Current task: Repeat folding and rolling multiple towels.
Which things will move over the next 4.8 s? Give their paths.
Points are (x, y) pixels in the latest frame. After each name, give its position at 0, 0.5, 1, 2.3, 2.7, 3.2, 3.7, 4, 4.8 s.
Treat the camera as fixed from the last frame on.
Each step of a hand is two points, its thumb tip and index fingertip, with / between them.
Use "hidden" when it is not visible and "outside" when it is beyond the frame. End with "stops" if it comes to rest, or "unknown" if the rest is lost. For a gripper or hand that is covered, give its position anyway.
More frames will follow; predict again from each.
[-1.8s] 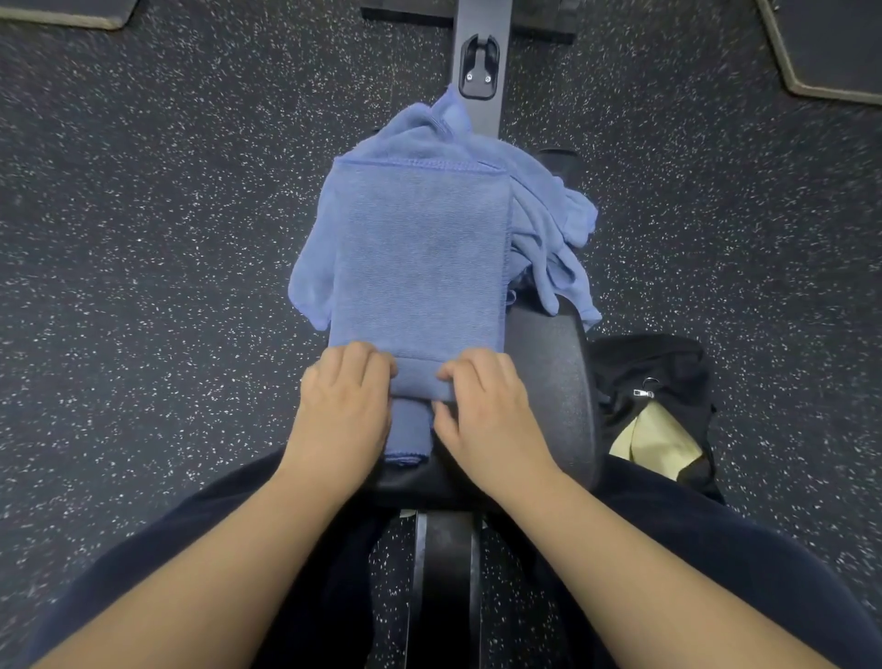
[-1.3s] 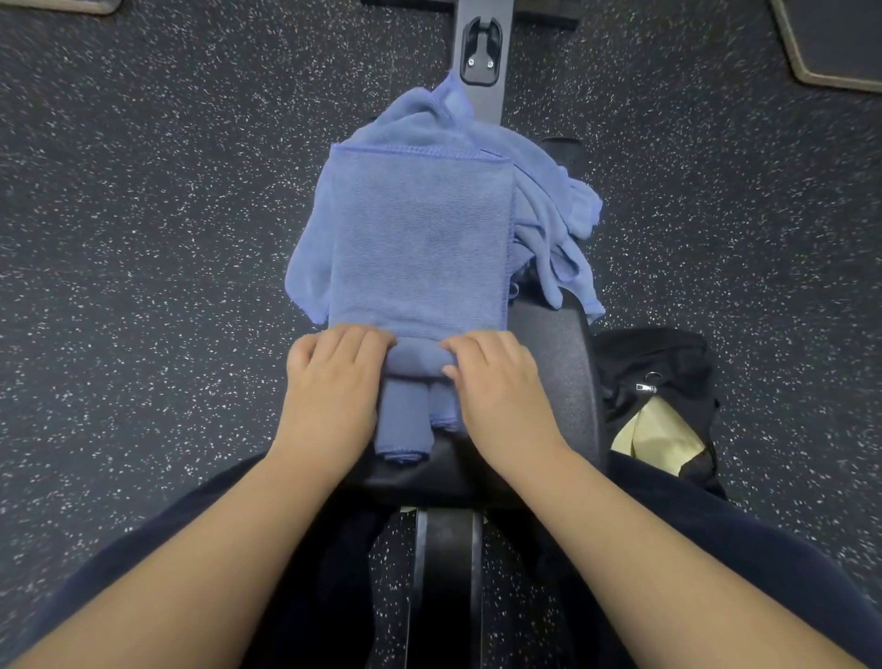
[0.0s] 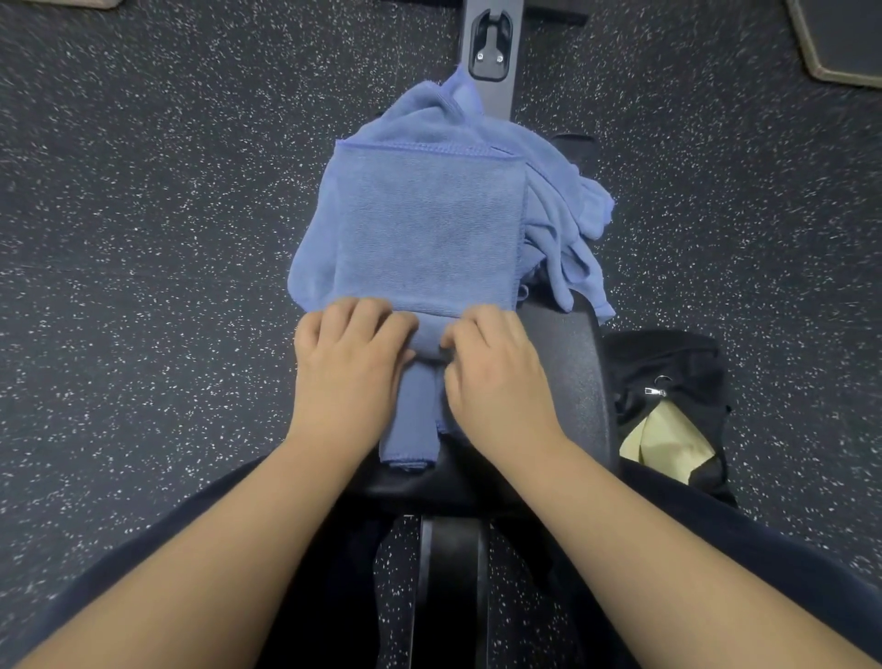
blue microfiber towel: (429, 265) (429, 262) (428, 256) (422, 357) (422, 353) (424, 347) (425, 341) (424, 336) (425, 326)
left hand: (406, 343)/(402, 324) (401, 316)/(397, 311) (404, 334)/(397, 295) (359, 450)/(385, 409) (403, 407)/(402, 383) (407, 390)/(410, 386) (408, 411)/(409, 364) (415, 387)/(408, 350) (395, 366)/(401, 337)
right hand: (463, 352)/(454, 348) (460, 347)/(453, 315) (461, 328)/(456, 300) (474, 439)/(465, 411) (457, 407)/(457, 388) (468, 379)/(458, 369) (465, 388)/(450, 374) (456, 398)/(451, 358) (455, 347)/(452, 334)

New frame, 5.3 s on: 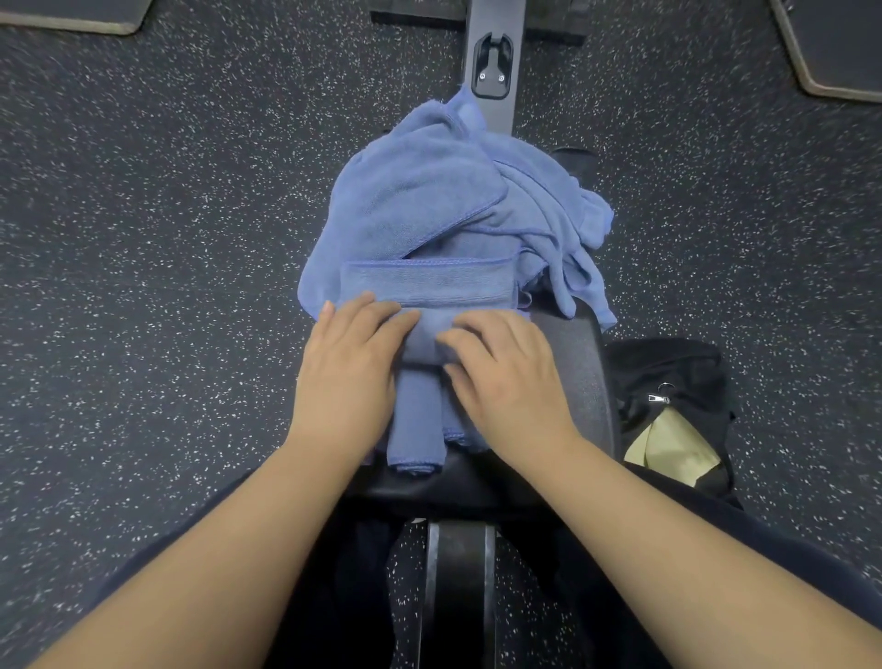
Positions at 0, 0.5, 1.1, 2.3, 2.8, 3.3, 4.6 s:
blue microfiber towel: (430, 320) (426, 318) (424, 379) (424, 339) (436, 311) (528, 314) (551, 378)
left hand: (395, 343)/(410, 318) (401, 373)/(399, 306) (381, 400)/(403, 350) (393, 372)/(400, 336) (432, 353)/(441, 305) (513, 364)/(530, 327) (551, 388)/(549, 303)
right hand: (459, 352)/(450, 331) (466, 337)/(450, 306) (448, 407)/(452, 367) (432, 356)/(444, 317) (434, 341)/(455, 293) (509, 374)/(537, 326) (537, 416)/(538, 356)

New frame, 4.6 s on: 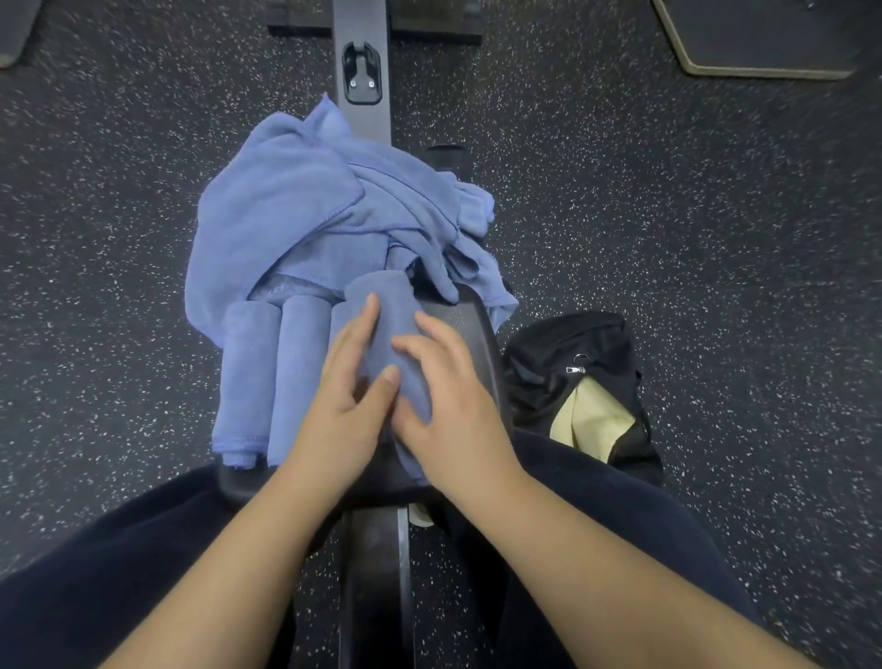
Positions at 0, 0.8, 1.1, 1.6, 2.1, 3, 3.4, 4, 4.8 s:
blue microfiber towel: (393, 361) (401, 358) (399, 356) (397, 357) (392, 353) (394, 320) (394, 320) (394, 320) hidden
blue microfiber towel: (273, 207) (273, 207) (273, 207) (273, 207) (273, 207) (273, 207) (273, 207) (237, 223) (248, 535)
left hand: (399, 370)/(379, 292) (381, 444)/(355, 350) (381, 434)/(357, 344) (370, 419)/(354, 337) (338, 381)/(330, 326) (299, 344)/(273, 292) (274, 323)/(222, 250) (122, 302)/(140, 276) unknown
right hand: (396, 398)/(391, 342) (405, 374)/(399, 315) (395, 365)/(393, 311) (393, 368)/(393, 313) (387, 371)/(400, 311) (301, 266)/(297, 217) (277, 290)/(263, 225) (212, 363)/(217, 255) unknown

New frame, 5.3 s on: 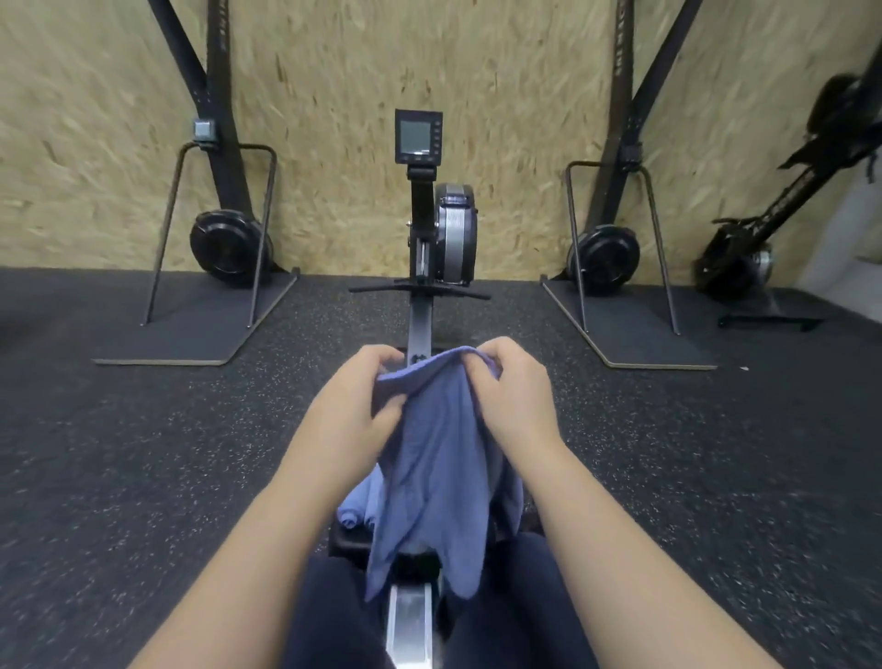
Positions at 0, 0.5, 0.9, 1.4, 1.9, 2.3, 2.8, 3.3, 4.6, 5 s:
blue microfiber towel: (438, 462) (429, 488) (416, 477) (453, 447) (415, 448) (419, 515) (417, 442) (390, 487) (431, 505) (426, 505)
left hand: (402, 395)/(409, 365) (431, 363)/(447, 329) (437, 338)/(423, 343) (419, 291)/(409, 296) (250, 279)/(244, 278) (417, 374)/(428, 365) (330, 274)/(334, 276) (306, 301)/(293, 290) (402, 351)/(422, 348) (420, 355)/(417, 358)
right hand: (471, 349)/(469, 365) (436, 349)/(431, 350) (448, 343)/(436, 335) (519, 328)/(501, 318) (535, 349)/(534, 362) (415, 356)/(405, 363) (511, 336)/(495, 338) (489, 364)/(506, 391) (440, 340)/(420, 349) (431, 348)/(410, 361)

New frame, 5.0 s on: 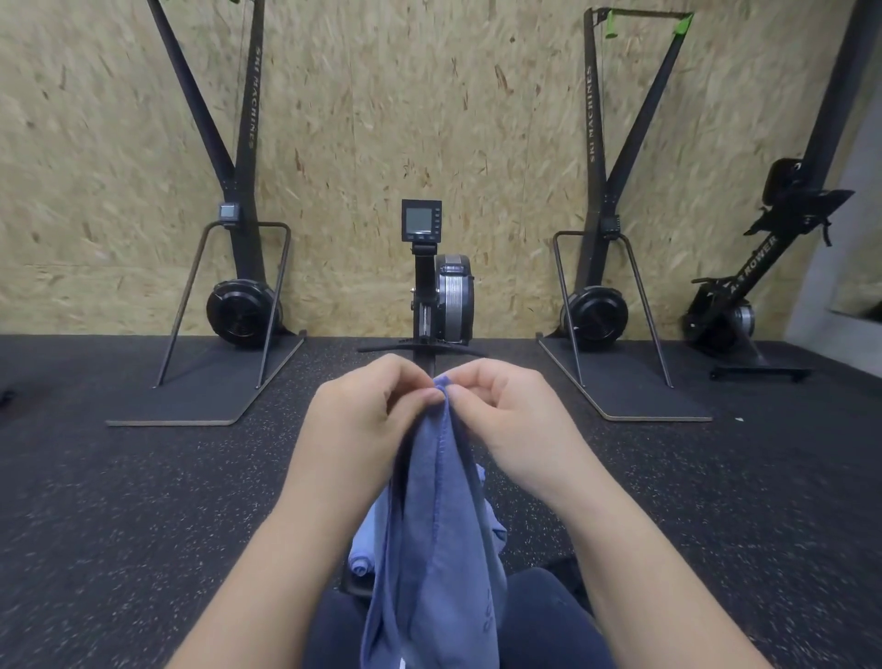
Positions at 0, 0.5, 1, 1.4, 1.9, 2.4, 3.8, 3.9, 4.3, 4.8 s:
blue microfiber towel: (438, 524) (435, 528) (449, 533) (483, 495) (491, 473) (472, 475) (472, 466) (475, 474) (459, 503) (458, 515)
left hand: (436, 391)/(435, 393) (437, 391)/(433, 397) (449, 387)/(466, 391) (427, 437)/(447, 426) (380, 419)/(358, 430) (349, 396)/(343, 380) (328, 382)/(336, 383) (324, 379)/(334, 378) (349, 388)/(361, 375) (457, 399)/(475, 381)
right hand: (443, 386)/(430, 395) (444, 393)/(428, 402) (446, 400)/(454, 398) (500, 349)/(502, 354) (586, 344)/(587, 346) (600, 365)/(594, 369) (603, 366)/(597, 368) (602, 364)/(596, 367) (578, 356)/(570, 383) (478, 369)/(474, 382)

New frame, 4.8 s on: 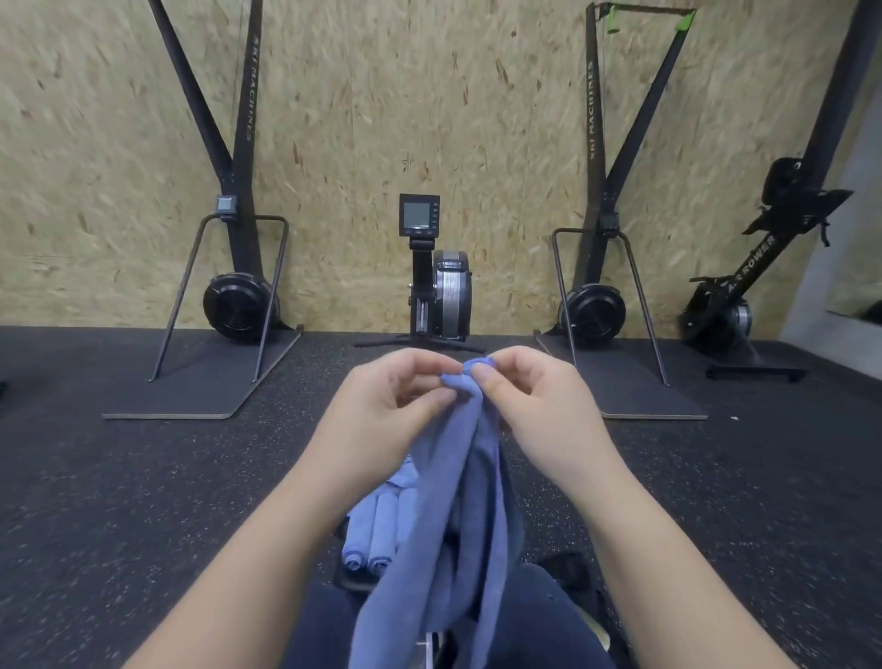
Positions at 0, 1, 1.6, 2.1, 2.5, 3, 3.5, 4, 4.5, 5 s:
blue microfiber towel: (448, 510) (439, 518) (481, 505) (436, 453) (404, 470) (407, 491) (402, 489) (409, 476) (405, 478) (403, 481)
left hand: (449, 393)/(467, 375) (458, 383)/(442, 389) (450, 437)/(432, 415) (389, 370)/(389, 371) (372, 437)/(379, 423) (385, 468)/(371, 465) (381, 475)/(384, 462) (380, 444)/(393, 431) (377, 452)/(386, 439) (370, 442)/(379, 435)
right hand: (470, 363)/(466, 376) (457, 379)/(432, 382) (480, 367)/(481, 361) (489, 359)/(486, 361) (453, 404)/(450, 410) (444, 437)/(441, 437) (436, 456)/(439, 449) (441, 435)/(447, 440) (443, 442)/(440, 444) (436, 436)/(433, 441)

